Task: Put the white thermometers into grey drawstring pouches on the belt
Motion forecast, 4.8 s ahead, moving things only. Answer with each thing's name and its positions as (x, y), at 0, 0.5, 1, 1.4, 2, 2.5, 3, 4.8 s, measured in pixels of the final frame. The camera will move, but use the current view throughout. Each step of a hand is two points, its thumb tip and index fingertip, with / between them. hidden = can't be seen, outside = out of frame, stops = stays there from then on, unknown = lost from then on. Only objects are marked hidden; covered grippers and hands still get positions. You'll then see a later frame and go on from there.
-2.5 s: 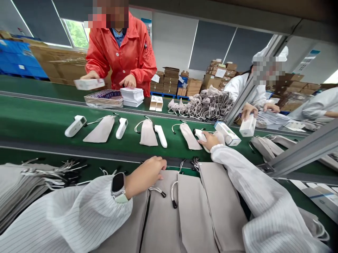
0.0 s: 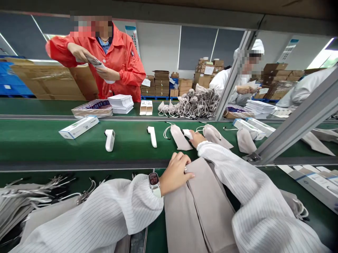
white thermometer: (187, 134) (196, 123) (189, 129) hidden hidden hidden hidden hidden
white thermometer: (153, 136) (153, 136) (153, 136) (153, 136) (153, 136) (187, 134) (198, 126) hidden
grey drawstring pouch: (210, 200) (210, 203) (200, 194) (163, 177) (212, 133) (243, 139) (243, 139) hidden
grey drawstring pouch: hidden hidden hidden (206, 201) (206, 201) (206, 201) (199, 209) (210, 132)
left hand: (195, 175)/(191, 166) (196, 168)/(196, 171) (192, 151)/(185, 157) (179, 134)/(178, 140) (206, 174)/(211, 160) (202, 180)/(198, 180) (193, 166)/(188, 170) (196, 204)/(194, 207)
right hand: (189, 140)/(190, 132) (199, 120)/(204, 113) (190, 124)/(194, 110) (190, 120)/(185, 134) (208, 123)/(209, 115) (191, 139)/(193, 131) (196, 120)/(204, 106) (205, 134)/(207, 132)

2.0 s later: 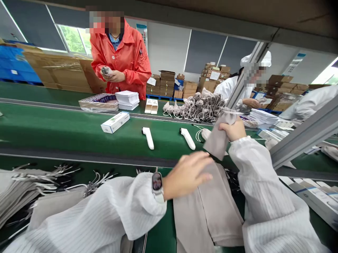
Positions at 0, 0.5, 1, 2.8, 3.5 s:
white thermometer: (187, 138) (192, 135) (209, 128) hidden hidden
white thermometer: (148, 138) (148, 138) (148, 138) (148, 138) (199, 135)
grey drawstring pouch: (219, 137) (251, 145) (251, 145) hidden hidden
grey drawstring pouch: (219, 205) (219, 205) (202, 209) (214, 136) (231, 145)
left hand: (210, 177)/(215, 163) (204, 182)/(199, 182) (195, 167)/(190, 171) (197, 205)/(194, 208) (192, 176)/(188, 174)
right hand: (212, 127)/(214, 119) (194, 142)/(196, 133) (202, 123)/(211, 110) (208, 137)/(210, 135) (199, 130)/(205, 124)

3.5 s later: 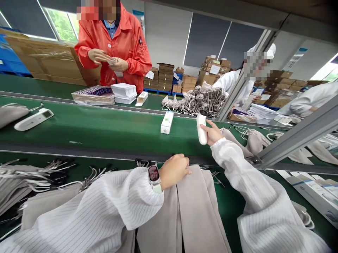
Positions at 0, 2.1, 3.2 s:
grey drawstring pouch: (200, 211) hidden (228, 154)
stack of grey pouches: hidden (221, 210) (226, 217)
left hand: (193, 171)/(189, 170) (185, 188)/(187, 173) (192, 201)/(194, 189)

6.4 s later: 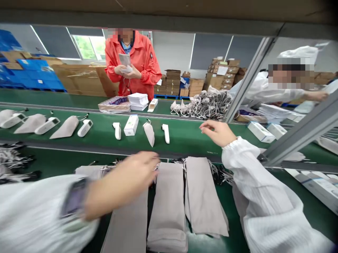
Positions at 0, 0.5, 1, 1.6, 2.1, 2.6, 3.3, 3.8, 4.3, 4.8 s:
white thermometer: (166, 133) (166, 133) (179, 130) (178, 119) (170, 129) (207, 129) (208, 124) (170, 127) hidden hidden
grey drawstring pouch: (203, 195) (203, 195) (198, 189) (188, 175) (177, 173) (188, 185) (180, 184) (173, 166) (164, 153) (205, 134)
left hand: (170, 168)/(174, 166) (193, 168)/(195, 166) (198, 168)/(193, 167) (182, 148)/(184, 154) (178, 145)/(178, 149) (186, 162)/(185, 165) (184, 159)/(184, 163) (178, 145)/(180, 149) (169, 132)/(170, 147) unknown
right hand: (204, 128)/(201, 128) (184, 134)/(181, 132) (181, 134)/(184, 132) (186, 115)/(190, 110) (173, 134)/(174, 134) (214, 122)/(215, 126) (228, 110)/(229, 114) (187, 124)/(182, 133) (186, 139)/(182, 135) (215, 127)/(219, 120)

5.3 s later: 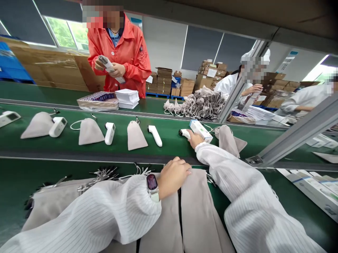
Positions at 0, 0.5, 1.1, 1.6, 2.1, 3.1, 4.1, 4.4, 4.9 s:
white thermometer: (185, 134) (202, 137) (195, 137) hidden hidden hidden hidden hidden hidden
white thermometer: (155, 135) (155, 135) (155, 135) (155, 135) (155, 135) (196, 127) hidden hidden hidden
white thermometer: (109, 133) (109, 133) (109, 133) (109, 133) (109, 133) (109, 133) (109, 133) (109, 133) (188, 134)
grey drawstring pouch: (198, 211) (198, 211) (181, 200) (187, 177) (215, 134) (244, 143) stops
grey drawstring pouch: hidden hidden hidden (177, 225) (177, 225) (179, 201) (196, 177) (195, 147) (215, 138)
left hand: (192, 172)/(192, 171) (198, 186)/(189, 184) (186, 152)/(185, 155) (181, 148)/(178, 163) (171, 185)/(170, 176) (181, 167)/(176, 170) (177, 150)/(173, 160) (178, 145)/(178, 147) (176, 171)/(177, 169)
right hand: (189, 139)/(188, 130) (198, 129)/(205, 111) (192, 130)/(194, 128) (206, 120)/(202, 128) (217, 124)/(224, 116) (193, 127)/(203, 115) (197, 125)/(190, 129) (188, 137)/(188, 128) (191, 140)/(192, 132)

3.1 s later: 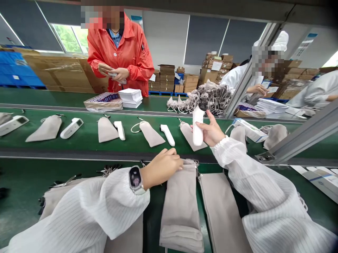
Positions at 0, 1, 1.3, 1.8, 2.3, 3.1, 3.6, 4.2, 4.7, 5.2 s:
white thermometer: (168, 135) (168, 135) (168, 135) (192, 131) (194, 129) hidden hidden hidden hidden hidden
grey drawstring pouch: (181, 200) (197, 176) (197, 144) (218, 134) stops
grey drawstring pouch: hidden (181, 212) (181, 212) (181, 212) (179, 208) (164, 200) (198, 181) (214, 178) (219, 171) (224, 141)
left hand: (183, 165)/(178, 168) (178, 148)/(174, 158) (178, 143)/(179, 144) (178, 169)/(180, 167) (180, 166)/(175, 171) (179, 146)/(176, 151) (176, 154)/(180, 161) (177, 159)/(176, 157) (178, 156)/(178, 153) (176, 172)/(176, 176)
right hand: (196, 124)/(207, 110) (199, 121)/(192, 125) (190, 134)/(190, 124) (194, 137)/(195, 128) (191, 126)/(203, 107) (174, 137)/(178, 154) (199, 122)/(194, 130) (185, 146)/(185, 151) (202, 131)/(199, 132) (216, 124)/(218, 116)

